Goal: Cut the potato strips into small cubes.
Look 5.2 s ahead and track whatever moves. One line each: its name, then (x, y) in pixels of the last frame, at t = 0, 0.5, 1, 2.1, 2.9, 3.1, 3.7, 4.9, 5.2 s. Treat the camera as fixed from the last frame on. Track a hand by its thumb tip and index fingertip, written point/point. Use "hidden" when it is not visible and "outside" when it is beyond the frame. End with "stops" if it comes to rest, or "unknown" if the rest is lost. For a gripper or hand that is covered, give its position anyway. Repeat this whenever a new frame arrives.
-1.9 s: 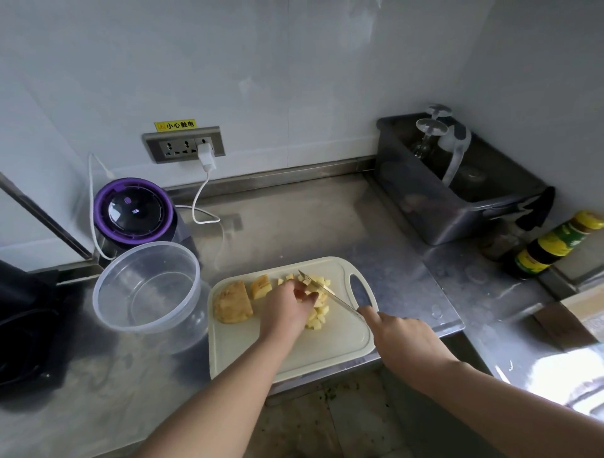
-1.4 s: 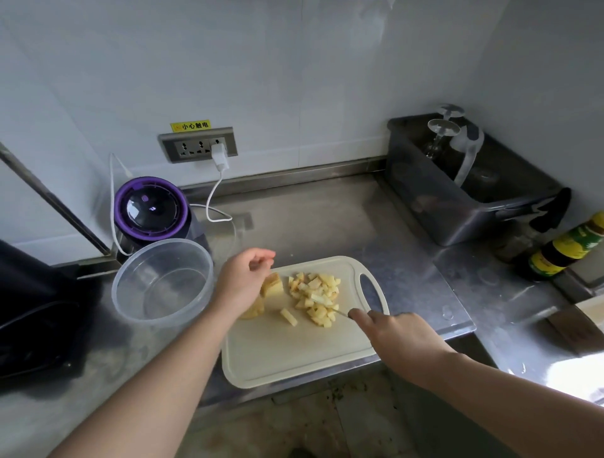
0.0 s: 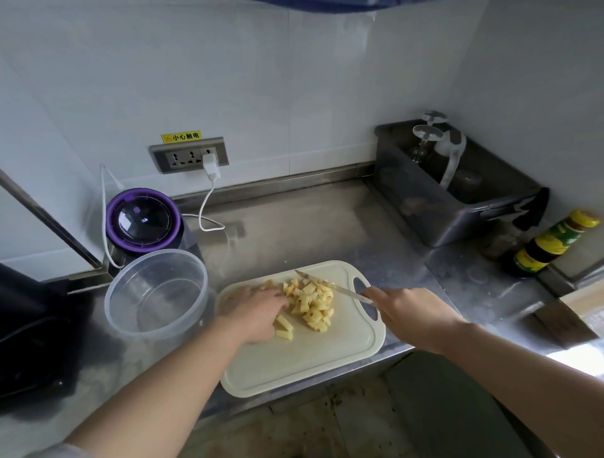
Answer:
kitchen knife: (335, 288) (325, 298) (310, 334) (300, 326) (296, 330) (296, 331) (308, 332) (324, 284) (326, 283)
small bunch of potato strips: (284, 328) (288, 333) (279, 343) (282, 327) (281, 331) (282, 331) (282, 329) hidden hidden
left hand: (275, 315)/(289, 299) (283, 326)/(289, 311) (284, 350)/(277, 328) (282, 330)/(281, 322) (284, 328)/(279, 324) (283, 329)/(279, 326) (284, 326)/(278, 318) (274, 285)/(269, 270) (269, 301)/(267, 288)
right hand: (381, 301)/(359, 285) (363, 311)/(348, 297) (357, 360)/(332, 342) (342, 363)/(320, 339) (341, 367)/(318, 341) (341, 368)/(320, 343) (340, 366)/(324, 342) (354, 304)/(343, 286) (356, 303)/(345, 285)

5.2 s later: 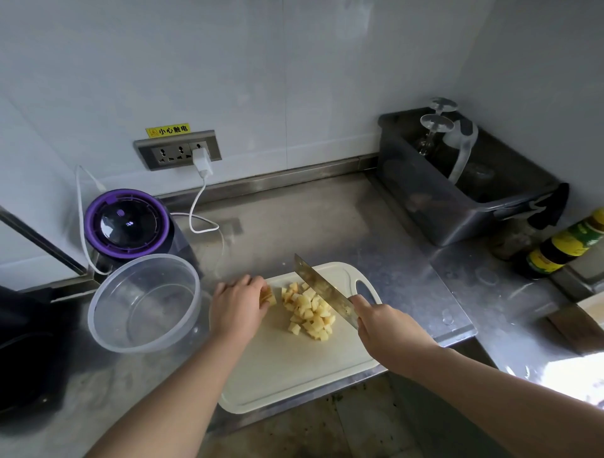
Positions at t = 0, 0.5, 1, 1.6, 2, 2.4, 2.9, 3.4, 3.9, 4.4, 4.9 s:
kitchen knife: (327, 291) (325, 293) (321, 293) (316, 292) (321, 291) (324, 290) (316, 294) (293, 349) stops
thick potato slice: (268, 297) (268, 299) (267, 298) (266, 300) (268, 297) (270, 296) (275, 302) (264, 363) (276, 345) stops
left hand: (267, 308)/(264, 295) (263, 319)/(260, 305) (262, 318)/(260, 299) (265, 325)/(259, 304) (266, 308)/(259, 293) (265, 315)/(259, 298) (277, 304)/(271, 297) (274, 370)/(259, 342) (276, 346)/(270, 326) (268, 345)/(273, 341) (274, 349)/(274, 356)
right hand: (359, 313)/(347, 292) (361, 313)/(346, 293) (358, 314)/(342, 296) (351, 312)/(336, 291) (355, 312)/(341, 293) (356, 308)/(342, 289) (348, 314)/(335, 295) (326, 378)/(313, 355) (332, 382)/(314, 360) (333, 382)/(313, 354) (337, 381)/(314, 353)

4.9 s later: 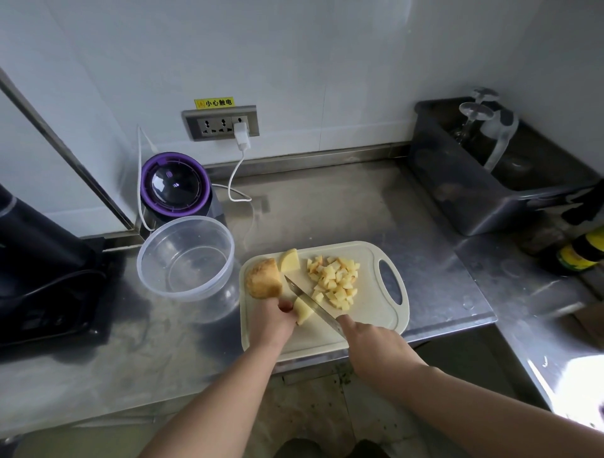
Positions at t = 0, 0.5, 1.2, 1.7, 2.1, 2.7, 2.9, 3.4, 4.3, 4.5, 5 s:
kitchen knife: (315, 307) (314, 310) (313, 310) (314, 311) (312, 315) (316, 311) (313, 318) (309, 319) (324, 298) (329, 299) (330, 301)
left hand: (298, 312)/(298, 317) (301, 310)/(302, 309) (297, 310)/(299, 307) (300, 310)/(300, 307) (299, 314)/(300, 309) (299, 311)/(299, 309) (297, 315)/(299, 312) (296, 315)/(298, 315) (305, 308)/(286, 294) (300, 309)/(287, 295) (268, 310)/(266, 293)
right hand: (357, 343)/(337, 317) (355, 350)/(335, 324) (351, 349)/(333, 322) (355, 347)/(335, 326) (354, 353)/(334, 330) (353, 350)/(334, 326) (351, 355)/(333, 329) (350, 360)/(330, 334) (361, 340)/(344, 306) (366, 339)/(350, 306) (364, 335)/(349, 301)

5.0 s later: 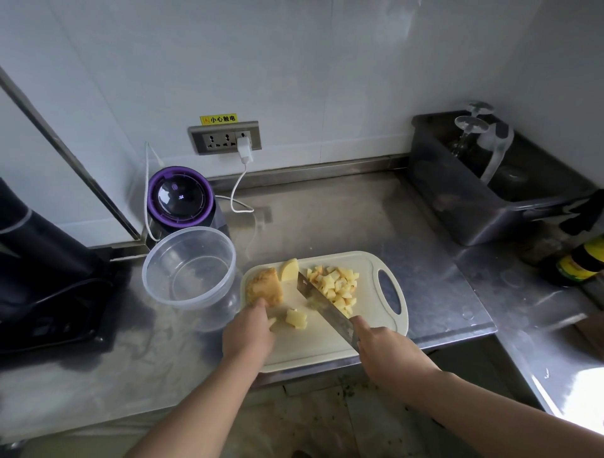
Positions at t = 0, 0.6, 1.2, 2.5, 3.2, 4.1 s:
kitchen knife: (327, 310) (349, 324) (341, 336) (344, 327) (335, 327) (319, 326)
thick potato slice: (296, 319) (321, 323) (318, 329) (289, 318) (299, 318) (297, 319)
left hand: (268, 319)/(266, 302) (324, 323)/(320, 307) (323, 329)/(311, 320) (302, 318)/(288, 323) (299, 323)/(298, 301) (296, 320)/(295, 301)
right hand: (361, 344)/(347, 310) (392, 359)/(376, 343) (398, 373)/(369, 353) (386, 361)/(367, 342) (372, 360)/(356, 342) (356, 366)/(336, 342)

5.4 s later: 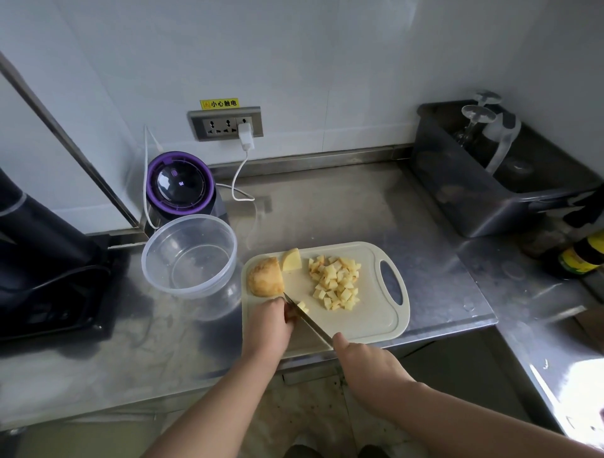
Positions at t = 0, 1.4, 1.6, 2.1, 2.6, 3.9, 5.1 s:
kitchen knife: (310, 321) (358, 265) (358, 261) (331, 305) (344, 300) (337, 293) (340, 293)
potato wedge slice: (292, 261) (297, 258) (299, 261) (282, 326) (302, 322) (306, 314) (306, 316)
left hand: (290, 311)/(286, 305) (291, 257)/(298, 236) (297, 258)/(305, 242) (292, 320)/(293, 302) (306, 312)/(305, 299) (311, 317)/(299, 291) (303, 300)/(293, 299)
right hand: (349, 365)/(331, 335) (387, 282)/(378, 269) (387, 275)/(377, 261) (364, 327)/(353, 314) (401, 305)/(372, 297) (388, 310)/(360, 292) (372, 307)/(360, 300)

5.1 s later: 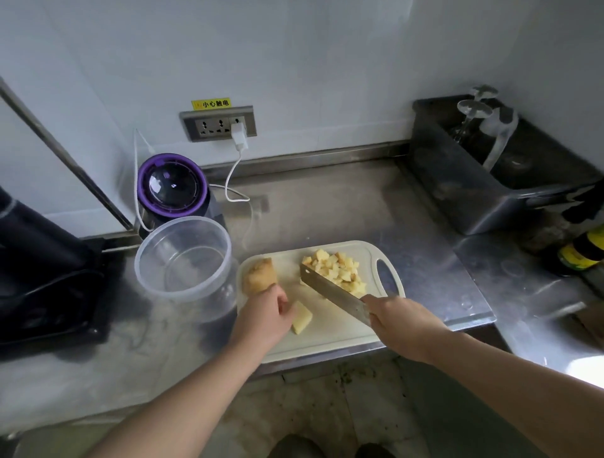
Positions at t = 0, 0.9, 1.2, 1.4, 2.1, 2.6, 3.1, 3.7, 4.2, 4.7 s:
kitchen knife: (335, 294) (308, 303) (311, 302) (321, 295) (317, 290) (308, 302) (308, 301) (312, 300) (308, 309) (307, 311)
potato wedge slice: (301, 317) (297, 306) stops
right hand: (367, 308)/(356, 300) (345, 334)/(335, 324) (347, 331)/(337, 322) (355, 327)/(344, 316) (355, 320)/(340, 303) (353, 339)/(333, 315) (352, 341)/(334, 314) (348, 337)/(332, 312) (347, 348)/(329, 322) (345, 352)/(328, 325)

